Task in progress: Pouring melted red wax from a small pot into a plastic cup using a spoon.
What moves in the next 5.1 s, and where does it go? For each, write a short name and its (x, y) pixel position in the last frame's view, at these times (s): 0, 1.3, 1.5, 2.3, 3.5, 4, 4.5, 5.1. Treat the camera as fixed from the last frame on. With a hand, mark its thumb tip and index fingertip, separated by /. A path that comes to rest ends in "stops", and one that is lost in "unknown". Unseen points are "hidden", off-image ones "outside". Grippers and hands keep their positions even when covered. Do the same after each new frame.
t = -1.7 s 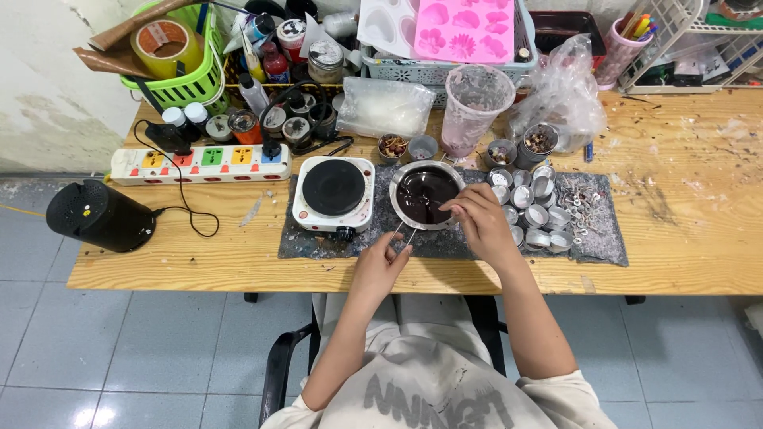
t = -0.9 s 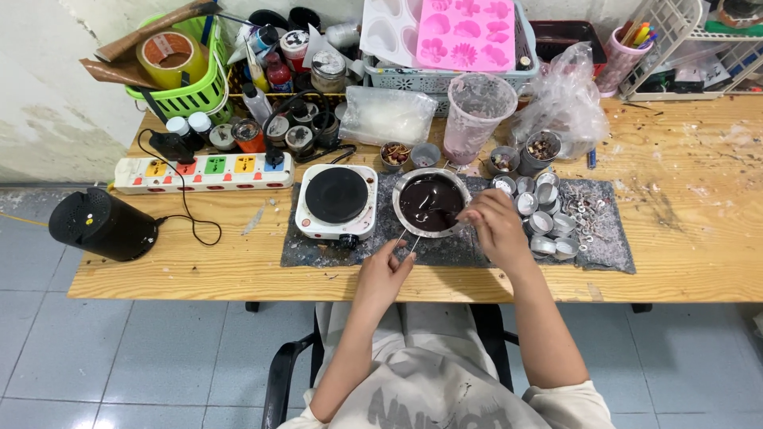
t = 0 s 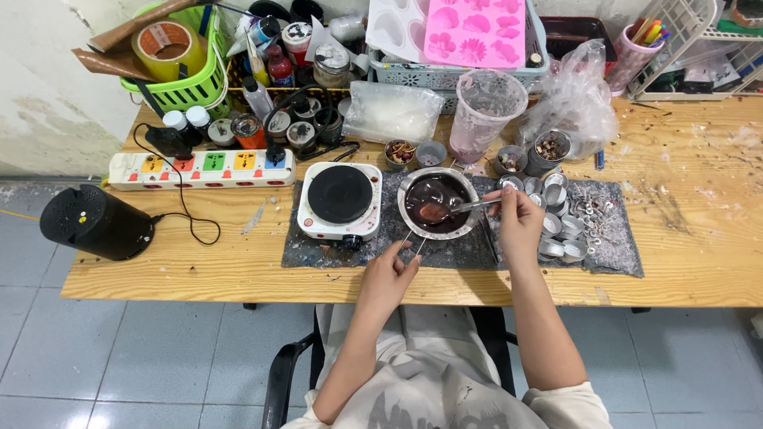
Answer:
right hand: (507, 187)/(486, 196) (499, 201)/(490, 200) (486, 210)/(480, 213) (510, 201)/(492, 207) (494, 200)/(488, 200) (496, 191)/(480, 197) (510, 198)/(500, 198) (495, 206)/(477, 211)

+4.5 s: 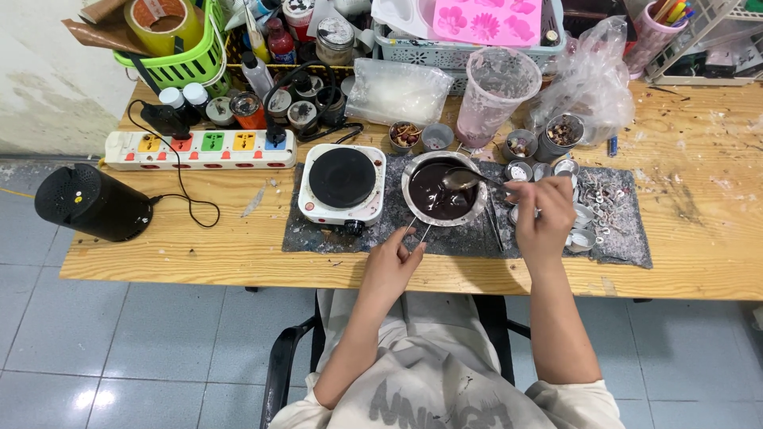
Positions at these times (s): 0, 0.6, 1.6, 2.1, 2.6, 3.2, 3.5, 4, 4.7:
metal spoon: (489, 181) (469, 200) (472, 195) (476, 199) (464, 197) (472, 197) (476, 193) (473, 185) (488, 193)
left hand: (424, 247)/(414, 233) (426, 248)/(414, 234) (426, 248)/(416, 234) (426, 248)/(415, 234) (424, 248)/(414, 235) (417, 243)/(400, 221) stops
right hand: (522, 182)/(510, 182) (504, 190)/(485, 196) (502, 184)/(485, 187) (492, 192)/(488, 192) (463, 204)/(465, 196) (507, 183)/(486, 191) (522, 181)/(503, 186) (492, 175)/(480, 176) (494, 188)/(492, 187)

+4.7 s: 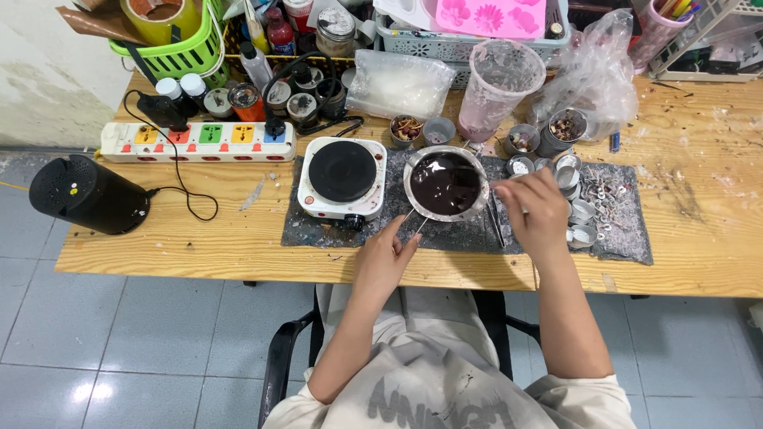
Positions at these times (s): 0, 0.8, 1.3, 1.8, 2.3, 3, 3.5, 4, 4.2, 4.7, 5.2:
metal spoon: (491, 188) (480, 192) (482, 199) (481, 191) (463, 185) (480, 193) (494, 176) (477, 193) (474, 193) (489, 193) (478, 195)
right hand: (498, 184)/(496, 183) (526, 180)/(507, 183) (501, 186)/(490, 192) (534, 174)/(510, 182) (472, 184)/(465, 179) (508, 179)/(490, 187) (524, 175)/(513, 176) (502, 179)/(487, 185) (516, 177)/(496, 184) (496, 190)/(493, 187) (518, 182)/(498, 189)

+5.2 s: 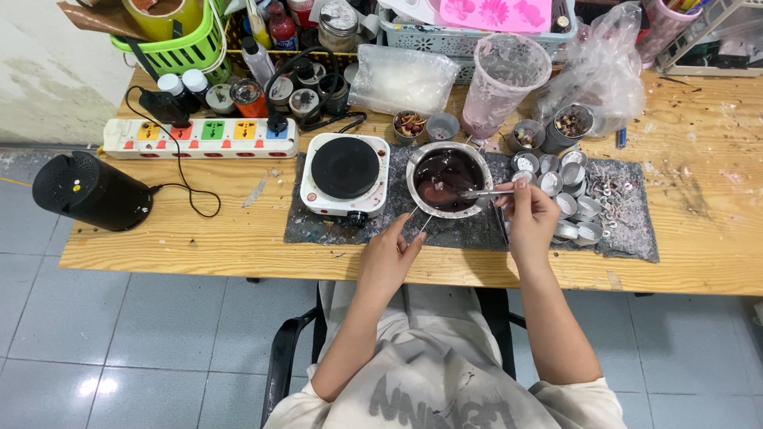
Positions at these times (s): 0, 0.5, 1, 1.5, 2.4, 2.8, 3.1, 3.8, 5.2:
metal spoon: (480, 193) (483, 191) (487, 196) (486, 201) (487, 194) (494, 169) (489, 146) (463, 138) (447, 138)
metal tweezers: (500, 220) (500, 220) (500, 220) (500, 220) (500, 220) (500, 220) (500, 220) (500, 220) (489, 187)
small metal wick tab: (439, 186) (440, 198) (441, 205) (439, 209) (441, 201) (456, 189) (454, 186) (456, 184) (453, 180)
left hand: (425, 237)/(408, 214) (425, 238)/(406, 215) (425, 237)/(407, 215) (423, 242)/(406, 219) (423, 241)/(403, 216) (401, 230)/(381, 202) (485, 149)/(482, 121) (479, 119)/(470, 123) (458, 111)/(455, 121)
right hand: (520, 180)/(500, 187) (530, 180)/(512, 184) (529, 187)/(513, 191) (524, 195)/(510, 198) (541, 177)/(518, 185) (550, 142)/(529, 156) (528, 113)/(515, 128) (507, 193)/(520, 194) (499, 195)/(503, 191)

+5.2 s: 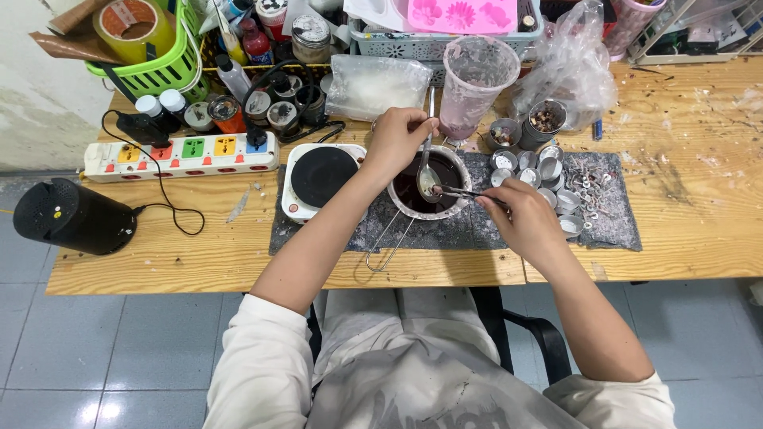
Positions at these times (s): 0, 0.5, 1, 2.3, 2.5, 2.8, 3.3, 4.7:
metal spoon: (427, 148) (427, 147) (426, 148) (419, 148) (418, 148) (416, 146) (420, 149) (445, 173)
metal tweezers: (471, 195) (469, 196) (464, 191) (463, 188) (465, 188) (462, 202) (588, 204) (483, 222)
left hand: (436, 121)/(434, 131) (435, 120)/(432, 133) (435, 123)/(431, 134) (426, 121)/(425, 133) (426, 122)/(424, 133) (423, 120)/(422, 130) (429, 122)/(421, 132) (448, 178)/(450, 167)
right hand: (481, 203)/(485, 198) (475, 203)/(479, 198) (469, 199)/(472, 190) (477, 193)/(479, 186) (479, 195)/(482, 189) (480, 214)/(482, 209) (586, 202)/(590, 211) (492, 196)/(501, 176)

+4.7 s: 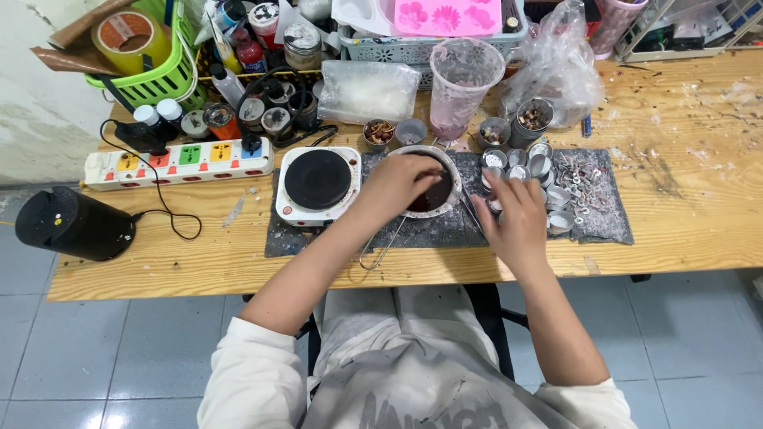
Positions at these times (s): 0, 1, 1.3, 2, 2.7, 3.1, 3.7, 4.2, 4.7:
metal spoon: (434, 174) (461, 178) (456, 187) (465, 191) (463, 195) (448, 190) (452, 190) stops
left hand: (437, 179)/(439, 168) (408, 248)/(387, 222) (406, 245)/(390, 227) stops
right hand: (480, 195)/(489, 175) (493, 175)/(485, 175) (470, 179)/(463, 179) (474, 189)/(472, 188) (511, 177)/(493, 186) (454, 188)/(450, 186) (496, 175)/(477, 181) (463, 186)/(456, 183) (497, 169)/(480, 174)

